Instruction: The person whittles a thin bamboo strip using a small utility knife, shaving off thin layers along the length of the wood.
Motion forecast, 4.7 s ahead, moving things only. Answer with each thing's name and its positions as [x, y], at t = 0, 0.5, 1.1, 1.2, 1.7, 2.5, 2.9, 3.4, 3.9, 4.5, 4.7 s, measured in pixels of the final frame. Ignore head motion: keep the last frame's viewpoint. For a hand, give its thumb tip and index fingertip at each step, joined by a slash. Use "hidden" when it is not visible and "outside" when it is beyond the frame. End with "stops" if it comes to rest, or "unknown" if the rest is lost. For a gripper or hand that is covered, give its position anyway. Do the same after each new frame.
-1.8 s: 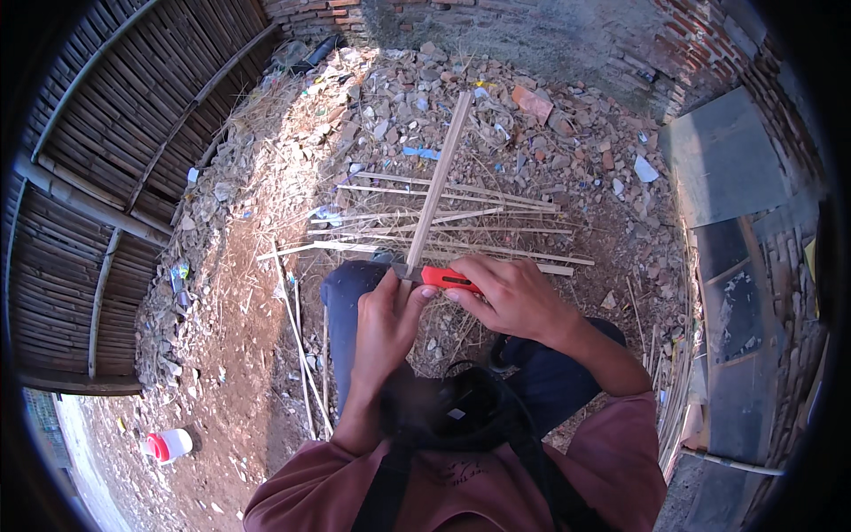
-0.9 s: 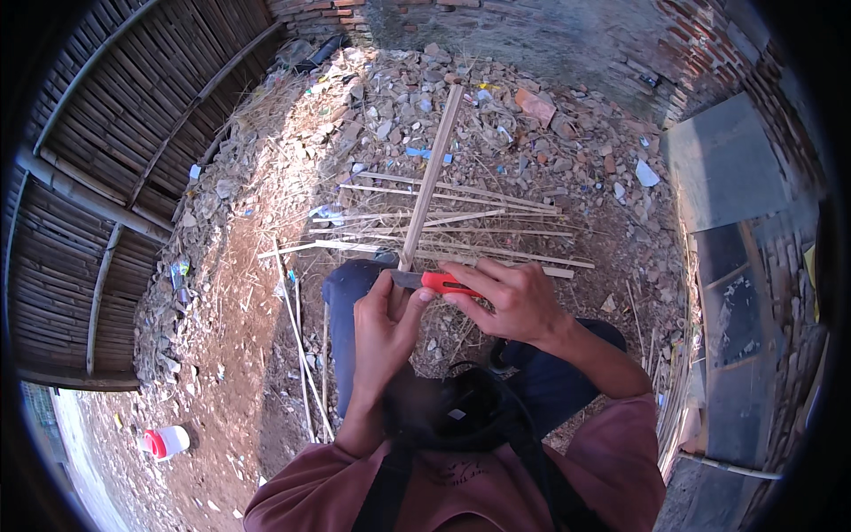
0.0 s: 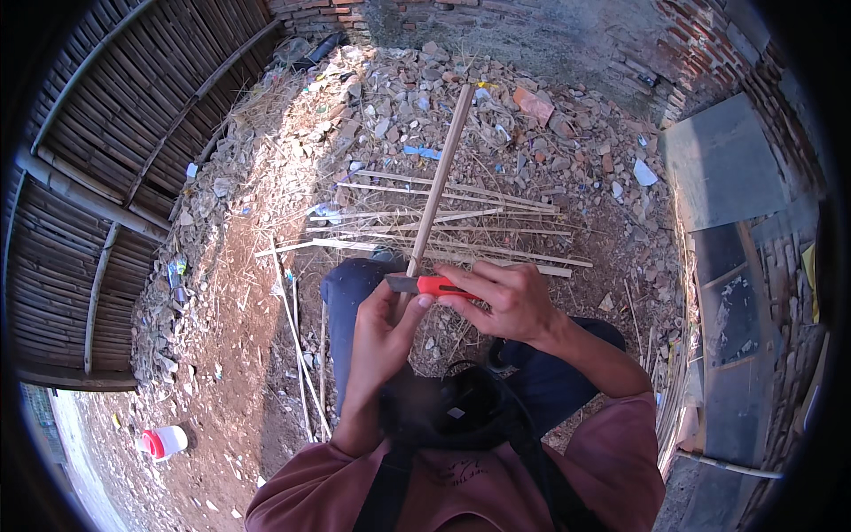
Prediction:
left hand: [428, 296]/[426, 283] [428, 309]/[414, 276] [425, 304]/[414, 282] [424, 302]/[413, 281] [423, 300]/[412, 290] [425, 302]/[412, 289] [425, 300]/[414, 293] [428, 293]/[414, 291] [426, 292]/[400, 301] [429, 299]/[424, 291] [428, 297]/[425, 289]

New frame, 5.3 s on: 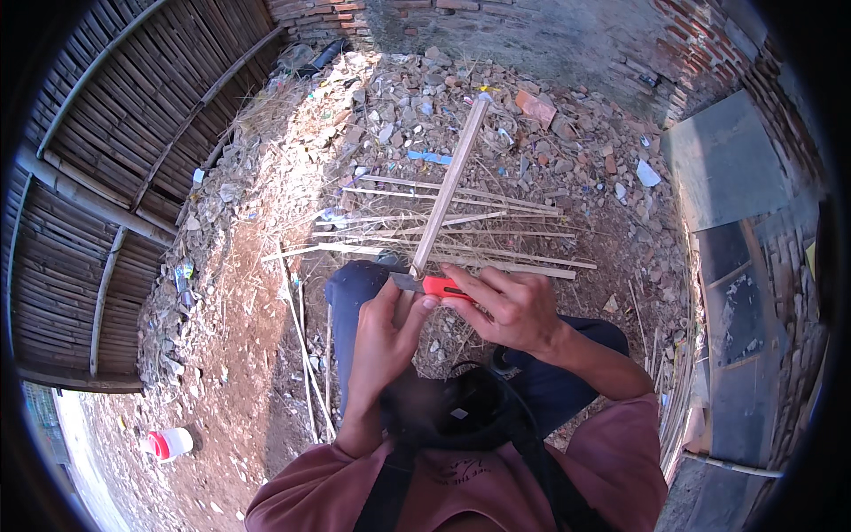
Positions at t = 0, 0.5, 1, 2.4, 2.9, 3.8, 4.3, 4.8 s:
thin bamboo strip: [440, 210] [440, 212] [436, 208] [444, 209] [444, 212] [450, 213] [458, 213] [452, 225]
red utility knife: [445, 289] [445, 285] [441, 291] [445, 286] [451, 278] [454, 283] [475, 256] [511, 229]
left hand: [431, 294]/[420, 294] [427, 291]/[421, 297] [429, 297]/[426, 291] [431, 291]/[429, 287] [434, 292]/[426, 297] [432, 292]/[428, 297] [433, 301]/[436, 312] [444, 311]/[439, 306]
right hand: [453, 304]/[447, 267] [452, 300]/[448, 264] [448, 307]/[442, 272] [450, 303]/[448, 269] [452, 296]/[455, 267] [451, 295]/[449, 263] [476, 254]/[480, 224] [504, 230]/[508, 214]

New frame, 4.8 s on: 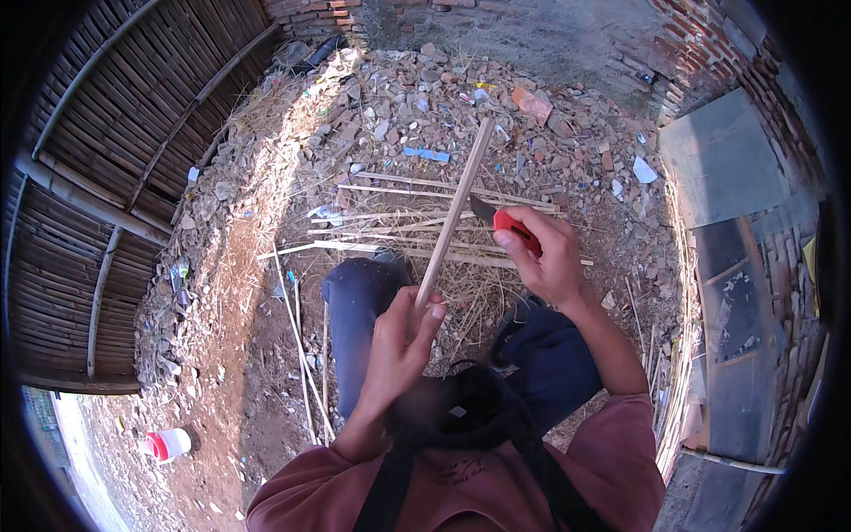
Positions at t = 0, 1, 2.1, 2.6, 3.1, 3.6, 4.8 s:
thin bamboo strip: [451, 222] [443, 215] [447, 213] [463, 237] [448, 234] [450, 223] [450, 213]
red utility knife: [511, 226] [446, 292] [450, 279] [523, 187] [556, 213] [482, 257] [450, 287]
left hand: [443, 308]/[438, 304] [441, 302]/[433, 296] [437, 296]/[432, 298] [438, 311]/[439, 322] [425, 308]/[431, 318] [440, 306]/[435, 302] [447, 295]/[426, 290]
right hand: [504, 228]/[507, 211] [445, 303]/[439, 274] [452, 282]/[451, 251] [515, 189]/[519, 167] [545, 218]/[557, 224] [471, 268]/[475, 246] [452, 298]/[449, 274]

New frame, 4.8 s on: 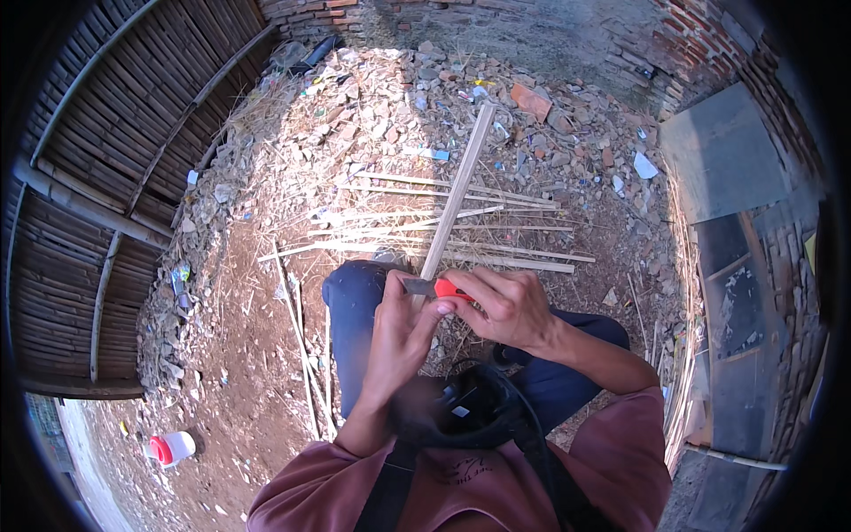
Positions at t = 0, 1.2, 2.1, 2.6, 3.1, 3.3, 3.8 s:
thin bamboo strip: [449, 214] [451, 217] [450, 223] [446, 225] [456, 258] [438, 228] [442, 228]
red utility knife: [451, 289] [453, 288] [456, 282] [459, 272] [586, 143] [555, 172] [493, 241]
left hand: [448, 297]/[426, 292] [448, 298]/[427, 294] [452, 292]/[434, 285] [446, 291]/[425, 296] [438, 320]/[422, 333] [417, 298]/[412, 315] [419, 290]/[424, 314]
right hand: [453, 299]/[449, 275] [451, 299]/[450, 277] [450, 294]/[454, 267] [451, 286]/[452, 256] [576, 143]/[579, 138] [559, 171]/[557, 167] [481, 255]/[483, 236]

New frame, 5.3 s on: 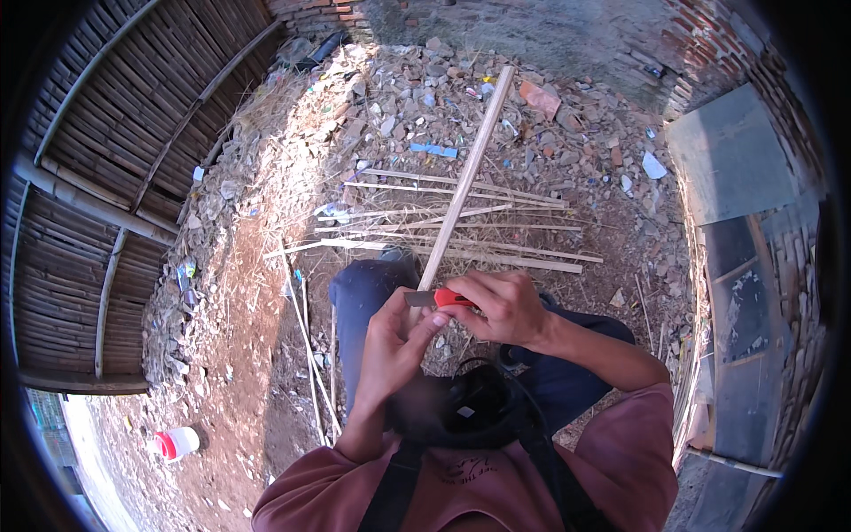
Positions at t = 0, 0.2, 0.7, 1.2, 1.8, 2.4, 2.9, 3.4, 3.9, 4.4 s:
thin bamboo strip: [459, 197] [459, 195] [460, 193] [465, 226] [486, 268] [450, 229] [492, 227] [463, 202] [473, 185] [470, 179]
red utility knife: [452, 298] [452, 296] [455, 290] [513, 195] [586, 136] [549, 169] [531, 206] [529, 214] [458, 303] [455, 303]
left hand: [443, 314]/[434, 307] [445, 309]/[434, 303] [448, 302]/[431, 304] [433, 319]/[427, 327] [432, 353]/[423, 360] [432, 328]/[411, 322] [455, 333]/[427, 312] [422, 333]/[421, 334] [444, 329]/[433, 313] [445, 313]/[432, 304]
right hand: [446, 307]/[450, 289] [447, 305]/[452, 288] [452, 297]/[457, 278] [497, 206]/[503, 195] [569, 137]/[570, 137] [542, 181]/[535, 174] [510, 205]/[489, 198] [528, 201]/[502, 201] [449, 322]/[450, 295] [446, 320]/[442, 291]

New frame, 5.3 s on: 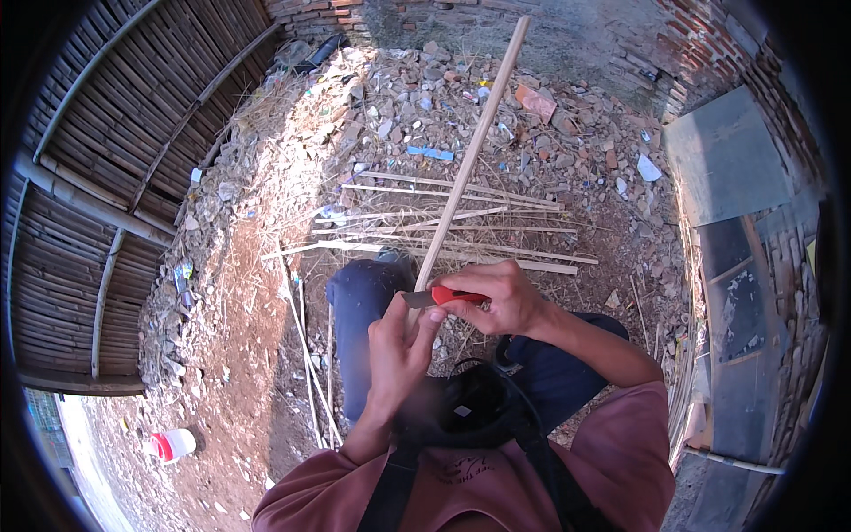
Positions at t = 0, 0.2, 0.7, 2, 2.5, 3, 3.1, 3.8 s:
thin bamboo strip: [464, 177] [458, 176] [468, 188] [461, 181] [463, 197] [473, 188] [477, 187] [459, 182]
red utility knife: [451, 295] [451, 290] [487, 226] [452, 281] [496, 218] [481, 242] [477, 251] [448, 288]
left hand: [438, 307]/[430, 303] [435, 300]/[428, 297] [435, 306]/[425, 326] [437, 288]/[429, 294] [432, 304]/[425, 314] [422, 295]/[432, 319] [423, 292]/[434, 323] [431, 294]/[435, 297]
right hand: [441, 312]/[437, 285] [442, 304]/[439, 280] [467, 244]/[475, 217] [442, 293]/[445, 272] [483, 222]/[489, 206] [466, 256]/[471, 234] [461, 264]/[467, 240] [437, 301]/[450, 284]

